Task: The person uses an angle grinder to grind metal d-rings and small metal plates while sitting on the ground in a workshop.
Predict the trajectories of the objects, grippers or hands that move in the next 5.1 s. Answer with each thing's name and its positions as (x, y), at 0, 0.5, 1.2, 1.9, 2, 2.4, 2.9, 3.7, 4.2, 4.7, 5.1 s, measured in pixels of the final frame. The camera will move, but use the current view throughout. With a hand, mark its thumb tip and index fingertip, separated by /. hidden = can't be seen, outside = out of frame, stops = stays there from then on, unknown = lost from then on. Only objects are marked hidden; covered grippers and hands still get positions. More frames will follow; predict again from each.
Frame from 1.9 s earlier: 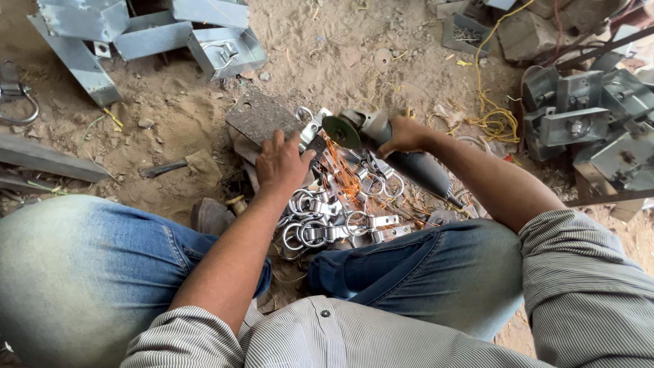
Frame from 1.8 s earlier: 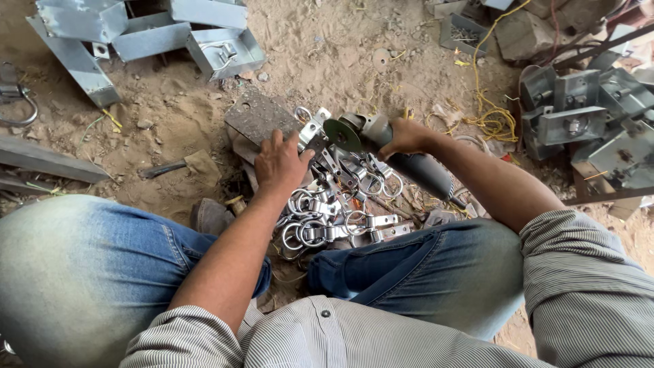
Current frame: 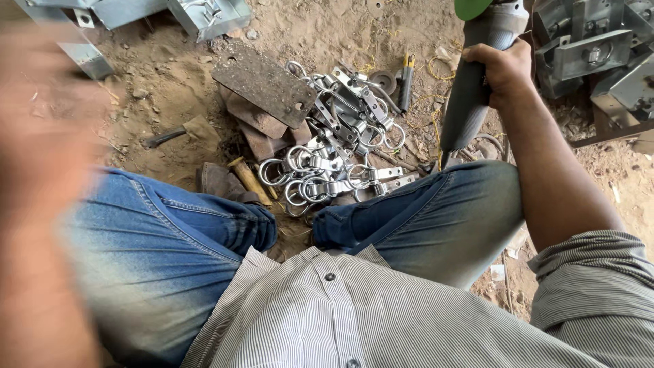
angle grinder with green disc: (478, 66) (479, 73) (468, 69) (422, 60) (404, 66) (365, 79) (364, 84) stops
metal D-ring with bracket: hidden (323, 169) (330, 157) (276, 79) (278, 83) (279, 86) (280, 89) stops
left hand: (193, 130)/(186, 87) (327, 191)/(336, 176) (313, 171)/(313, 160) (281, 107)/(261, 79) (283, 108)/(261, 81) (284, 110)/(264, 88) stops
right hand: (468, 50)/(476, 44) (467, 55)/(476, 45) (455, 64)/(467, 57) (409, 69)/(418, 51) (392, 73)/(398, 49) (354, 88)/(355, 62) (354, 93)/(355, 68) (353, 94)/(355, 70) (353, 96)/(361, 70) stops

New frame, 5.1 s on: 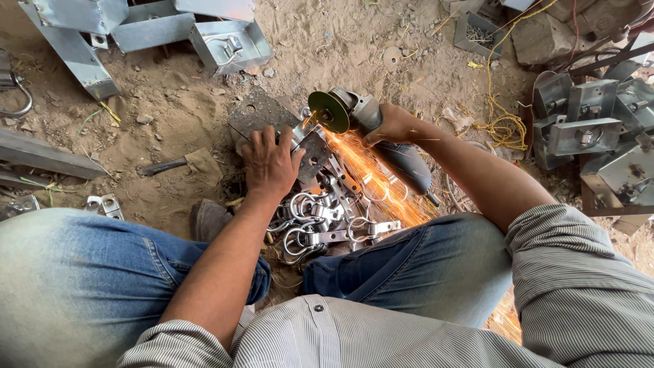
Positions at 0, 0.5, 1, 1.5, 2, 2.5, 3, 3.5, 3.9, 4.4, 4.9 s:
angle grinder with green disc: (379, 137) (380, 136) (375, 134) (376, 132) (371, 128) (364, 115) (365, 115) (373, 124) (376, 132) (382, 136) (373, 125)
right hand: (367, 143)/(380, 118) (366, 143)/(378, 118) (363, 143)/(372, 119) (362, 140)/(371, 117) (359, 135)/(373, 113) (353, 127)/(360, 110) (355, 128)/(363, 111) (362, 133)/(372, 111) (364, 139)/(375, 116) (369, 143)/(378, 121) (361, 133)/(373, 111)

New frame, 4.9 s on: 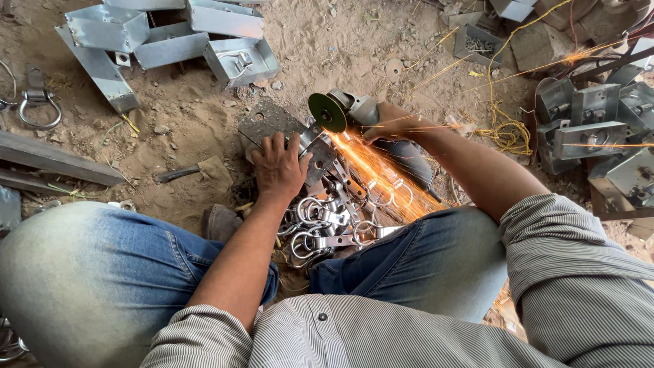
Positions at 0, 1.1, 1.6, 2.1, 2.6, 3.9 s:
angle grinder with green disc: (379, 132) (391, 142) (399, 137) (385, 136) (386, 136) (390, 139)
left hand: (309, 156)/(294, 136) (311, 154)/(296, 134) (311, 154)/(298, 145) (310, 156)/(300, 149) (309, 155)/(301, 149) (313, 172)/(296, 137)
right hand: (368, 141)/(379, 119) (379, 150)/(387, 129) (388, 142)/(396, 120) (373, 143)/(380, 119) (372, 143)/(381, 118) (380, 145)/(386, 124)

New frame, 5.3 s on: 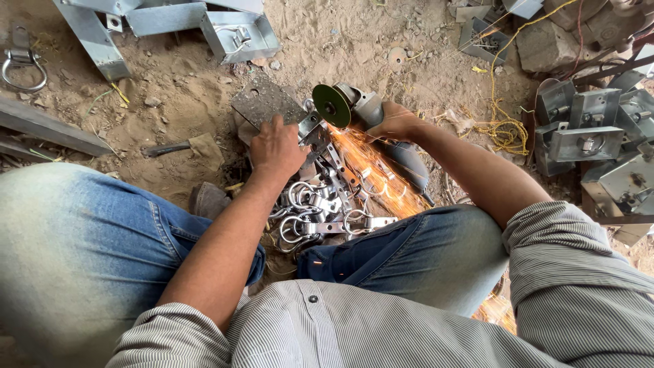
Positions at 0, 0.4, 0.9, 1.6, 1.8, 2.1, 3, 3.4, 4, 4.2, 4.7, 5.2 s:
angle grinder with green disc: (381, 133) (384, 134) (386, 134) (389, 139) (387, 135) (376, 126) (374, 122) (376, 124) (386, 135) (389, 140) (378, 126) (402, 148)
right hand: (368, 140)/(382, 117) (371, 140)/(385, 118) (374, 140)/(384, 117) (375, 146)/(389, 125) (372, 144)/(384, 123) (364, 135)/(374, 116) (363, 131)/(373, 111) (366, 133)/(378, 116) (375, 143)/(383, 126) (376, 145)/(389, 125) (368, 135)/(377, 117) (391, 155)/(395, 135)

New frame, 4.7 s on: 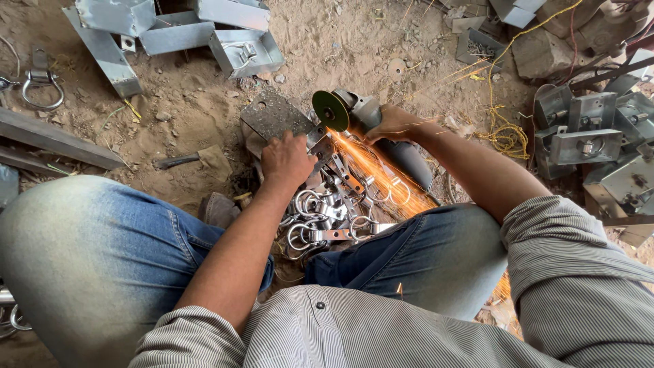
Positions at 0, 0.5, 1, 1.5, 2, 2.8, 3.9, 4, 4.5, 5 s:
angle grinder with green disc: (380, 133) (404, 154) (431, 136) (434, 145) (440, 146) (440, 139) (390, 133) (385, 136) (383, 138) (385, 142)
metal D-ring with bracket: (314, 139) (317, 136) (246, 103) hidden hidden hidden hidden hidden hidden hidden
metal D-ring with bracket: (319, 236) (319, 236) (319, 236) (319, 236) (319, 236) (332, 223) (313, 127) stops
left hand: (315, 161)/(300, 146) (316, 161)/(299, 145) (255, 131)/(240, 88) unknown
right hand: (370, 142)/(378, 124) (393, 161)/(396, 141) (419, 140)/(431, 126) (420, 150)/(433, 131) (426, 149)/(442, 130) (428, 147)/(442, 125) (379, 139)/(388, 118) (374, 141)/(384, 117) (374, 145)/(380, 123) (375, 148)/(381, 125)

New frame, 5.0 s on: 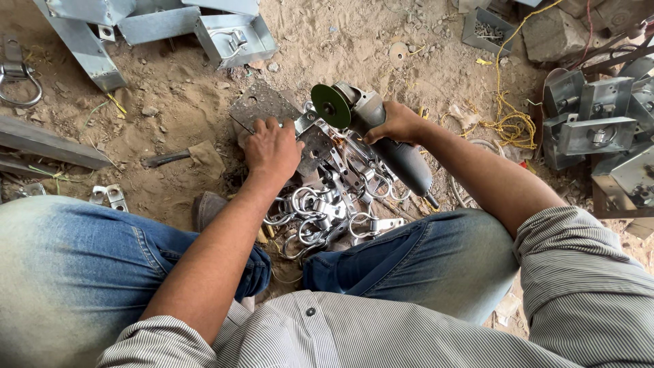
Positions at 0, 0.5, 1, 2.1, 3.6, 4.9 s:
angle grinder with green disc: (381, 135) (380, 133) (383, 135) (374, 118) (374, 118) (385, 132)
right hand: (370, 142)/(377, 117) (368, 139)/(382, 116) (368, 140)/(382, 117) (360, 128)/(371, 106) (360, 129)/(371, 109) (370, 140)/(380, 117)

